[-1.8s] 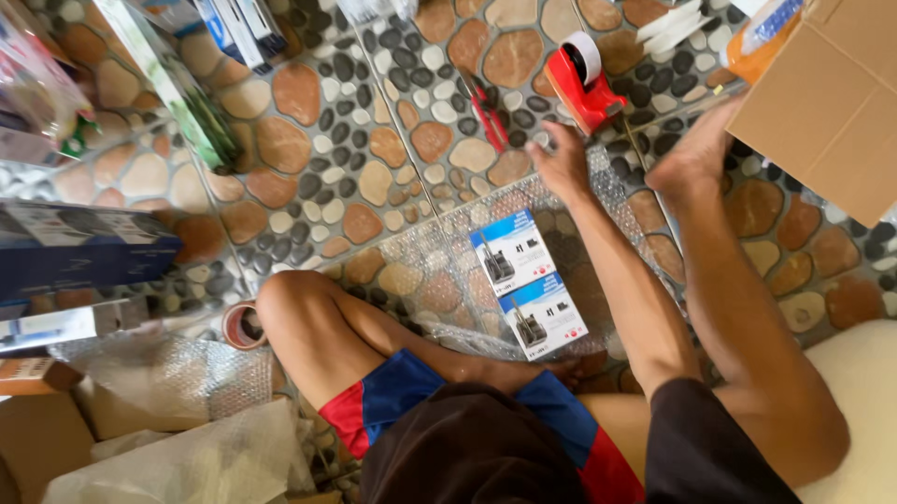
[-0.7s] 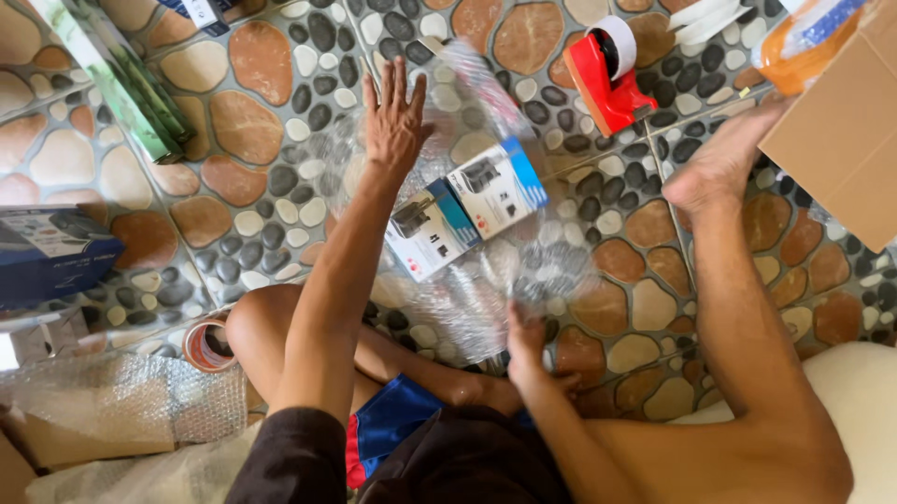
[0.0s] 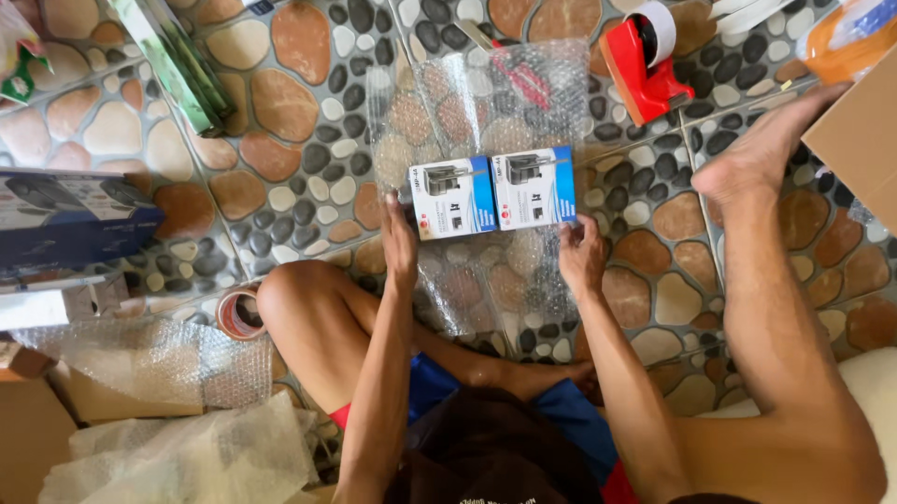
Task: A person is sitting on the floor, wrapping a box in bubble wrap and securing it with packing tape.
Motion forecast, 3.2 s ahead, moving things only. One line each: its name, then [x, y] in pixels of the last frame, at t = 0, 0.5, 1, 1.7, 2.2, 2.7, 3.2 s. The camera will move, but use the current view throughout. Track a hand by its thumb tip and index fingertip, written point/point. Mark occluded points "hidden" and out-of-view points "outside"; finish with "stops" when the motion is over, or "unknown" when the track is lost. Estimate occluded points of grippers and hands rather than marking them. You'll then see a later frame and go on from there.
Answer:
clear bubble wrap sheet: [484, 189] [481, 184] [481, 184] [479, 180] [471, 151] [488, 152] [490, 168]
left hand: [393, 203]/[394, 196] [443, 206]/[415, 191] [439, 224]/[406, 202] [392, 271]/[360, 253] [504, 246]/[491, 212] [518, 230]/[524, 185] [520, 226]/[528, 185]
right hand: [562, 227]/[574, 221] [549, 204]/[560, 195] [539, 211]/[559, 202] [538, 295]/[536, 290] [521, 181]/[532, 170] [550, 82]/[555, 65] [504, 145]/[499, 124]

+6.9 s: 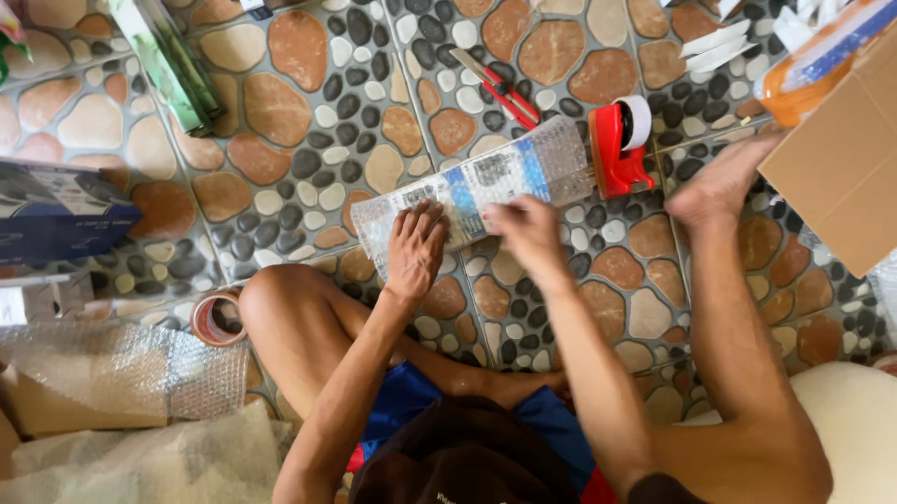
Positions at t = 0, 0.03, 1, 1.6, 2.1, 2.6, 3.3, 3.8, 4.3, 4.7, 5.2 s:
pair of small blue and white boxes: [474, 193] [474, 194] [485, 195] [474, 197] [458, 209] [451, 230] [449, 271] [427, 259] [442, 228] [449, 232] [459, 233]
clear bubble wrap sheet: [474, 193] [474, 194] [485, 192] [474, 194] [455, 209] [457, 226] [450, 264] [427, 259] [442, 228] [449, 232] [459, 233]
left hand: [447, 236]/[449, 226] [447, 236]/[449, 227] [419, 243]/[421, 238] [411, 244]/[414, 241] [423, 251]/[435, 253] [451, 266]/[386, 229] [473, 321]/[462, 291] [472, 315]/[452, 285] [482, 277]/[450, 255] [487, 274]/[460, 270] [500, 278]/[474, 275]
right hand: [801, 144]/[763, 144] [803, 148]/[761, 150] [699, 195]/[773, 141] [797, 148]/[760, 146] [611, 216]/[790, 99] [463, 252]/[502, 226] [462, 312]/[455, 280] [451, 272]/[444, 265] [722, 162]/[749, 148] [646, 185]/[649, 181] [625, 212]/[632, 216]

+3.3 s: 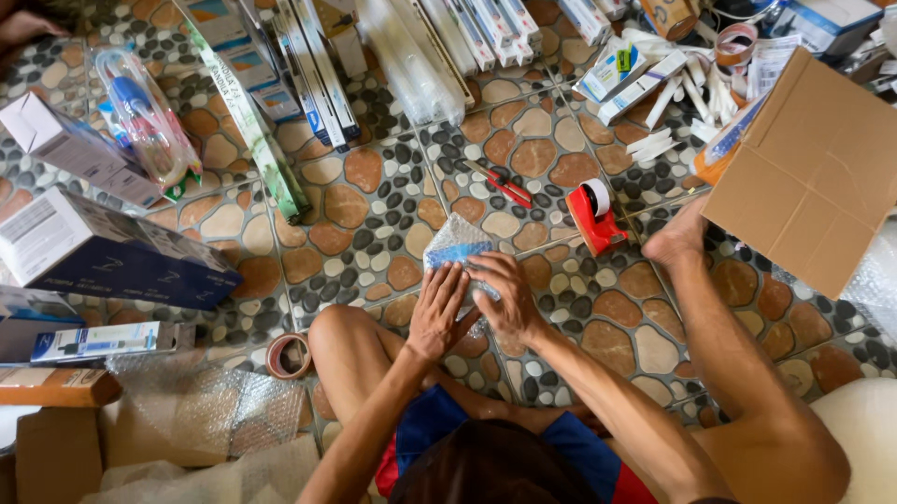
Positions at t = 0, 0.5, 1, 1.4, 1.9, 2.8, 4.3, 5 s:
pair of small blue and white boxes: [461, 269] [446, 265] [455, 244] [460, 248] [467, 248] [417, 264] [461, 258] [463, 256]
clear bubble wrap sheet: [461, 263] [446, 265] [455, 244] [460, 248] [467, 248] [419, 264] [461, 258] [463, 253]
left hand: [483, 311]/[471, 280] [481, 305]/[464, 281] [486, 279]/[461, 259] [490, 276]/[469, 270] [499, 276]/[479, 273] [368, 249]/[350, 259] [448, 279]/[438, 256] [483, 296]/[470, 266]
right hand: [472, 295]/[466, 278] [463, 275]/[458, 269] [660, 206]/[677, 195] [613, 232]/[616, 231] [594, 243]/[601, 248] [475, 265]/[486, 252] [479, 282]/[487, 252] [474, 278]/[472, 255]

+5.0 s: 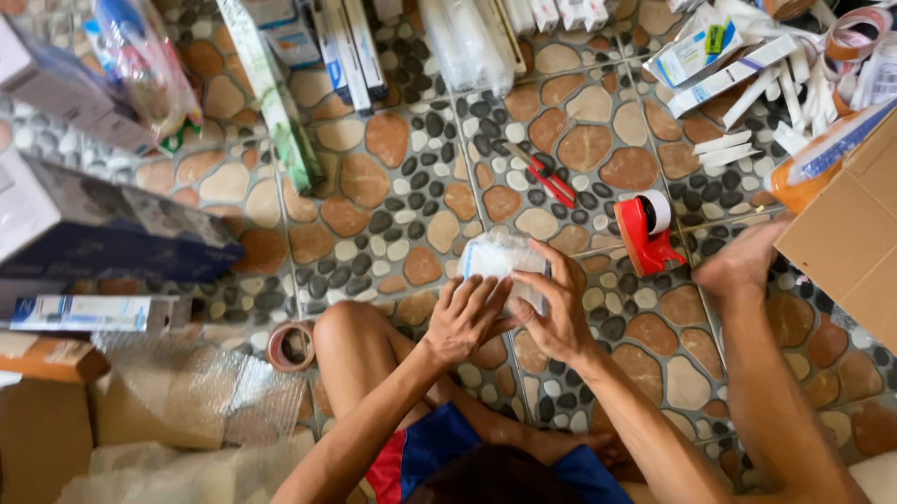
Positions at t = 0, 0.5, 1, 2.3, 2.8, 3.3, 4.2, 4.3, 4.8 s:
pair of small blue and white boxes: [503, 273] [505, 253] [512, 268] [507, 261] [532, 249] [553, 245] [530, 253] [516, 233] [494, 277]
clear bubble wrap sheet: [503, 270] [505, 253] [512, 263] [507, 261] [532, 249] [553, 245] [530, 253] [516, 233] [494, 277]
left hand: [521, 322]/[511, 287] [524, 307]/[512, 278] [527, 317]/[519, 290] [541, 319]/[530, 297] [553, 302]/[530, 287] [582, 291]/[556, 294] [557, 285]/[555, 278] [532, 255]/[525, 240] [443, 291]/[417, 298]
right hand: [515, 306]/[513, 271] [529, 280]/[542, 282] [547, 210]/[546, 208] [528, 280]/[521, 267] [707, 226]/[720, 225] [676, 245]/[684, 245] [549, 268]/[582, 268] [558, 259]/[579, 257] [541, 293]/[562, 281]

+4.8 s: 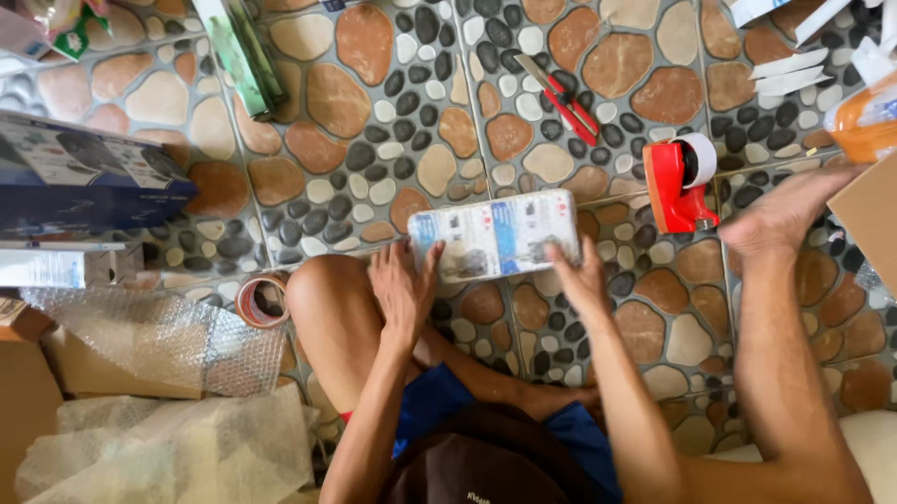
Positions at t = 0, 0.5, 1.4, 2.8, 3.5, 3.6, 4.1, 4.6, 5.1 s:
brown packing tape roll: [256, 298] [251, 299] [480, 477] [494, 480] [480, 431] [478, 430] [486, 419] [462, 384] [484, 384]
left hand: [432, 249]/[401, 255] [293, 295]/[269, 300] outside outside [490, 492]/[492, 474] [490, 492]/[494, 473] [494, 486]/[499, 461] [466, 437]/[478, 417] [487, 441]/[499, 421]
right hand: [546, 255]/[572, 238] [582, 296]/[587, 285] outside outside/[578, 460] [513, 438]/[546, 395] [516, 438]/[548, 400] [540, 417]/[556, 405] [532, 418]/[528, 385] [536, 388]/[530, 385]

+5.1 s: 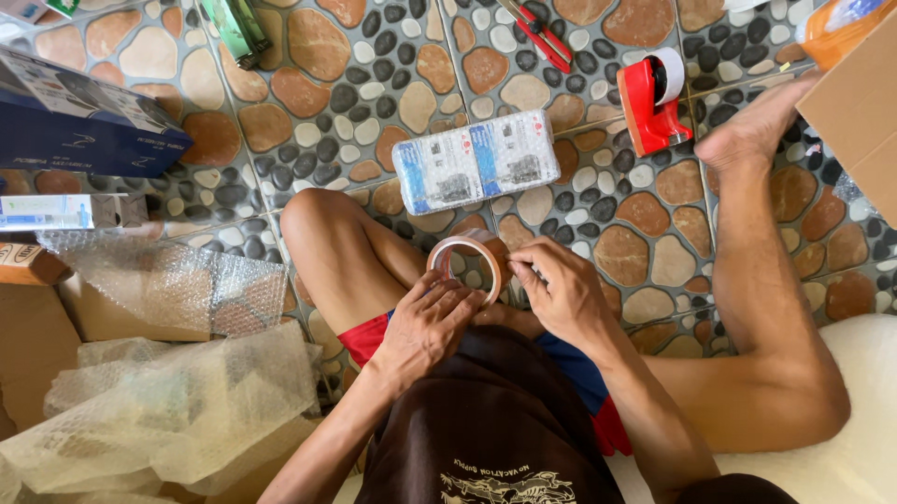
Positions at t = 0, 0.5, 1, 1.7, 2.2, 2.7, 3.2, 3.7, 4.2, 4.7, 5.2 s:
pair of small blue and white boxes: [475, 162] [475, 162] [477, 169] [490, 162] [527, 138] [537, 150] [527, 139] [528, 139] [528, 139] [504, 130] [468, 113]
clear bubble wrap sheet: [475, 162] [475, 162] [477, 169] [490, 162] [527, 138] [537, 150] [527, 139] [528, 139] [528, 139] [504, 130] [468, 113]
brown packing tape roll: [467, 269] [411, 248] [356, 192] [450, 153] [476, 142] [567, 125] [423, 189] [435, 192] [421, 170] [397, 157] [424, 188]
red utility knife: [537, 35] [537, 35] [537, 35] [537, 35] [537, 35] [537, 35] [537, 35] [496, 10] [468, 225] [490, 220] hidden
left hand: [471, 316]/[483, 304] [425, 265]/[423, 246] [400, 186]/[397, 193] [480, 162]/[465, 147] [525, 156]/[496, 139] [581, 142]/[565, 138] [457, 187]/[419, 177] [457, 181]/[433, 189] [428, 171]/[420, 169] [404, 154]/[384, 163] [437, 218]/[431, 182]
right hand: [516, 274]/[511, 272] [543, 203]/[551, 205] [552, 151]/[549, 157] [549, 169]/[572, 143] [515, 177]/[583, 125] [621, 139]/[617, 128] [602, 103]/[610, 74] [506, 58]/[513, 36] [494, 234]/[496, 210] [564, 126]/[581, 98] [441, 197]/[450, 180]

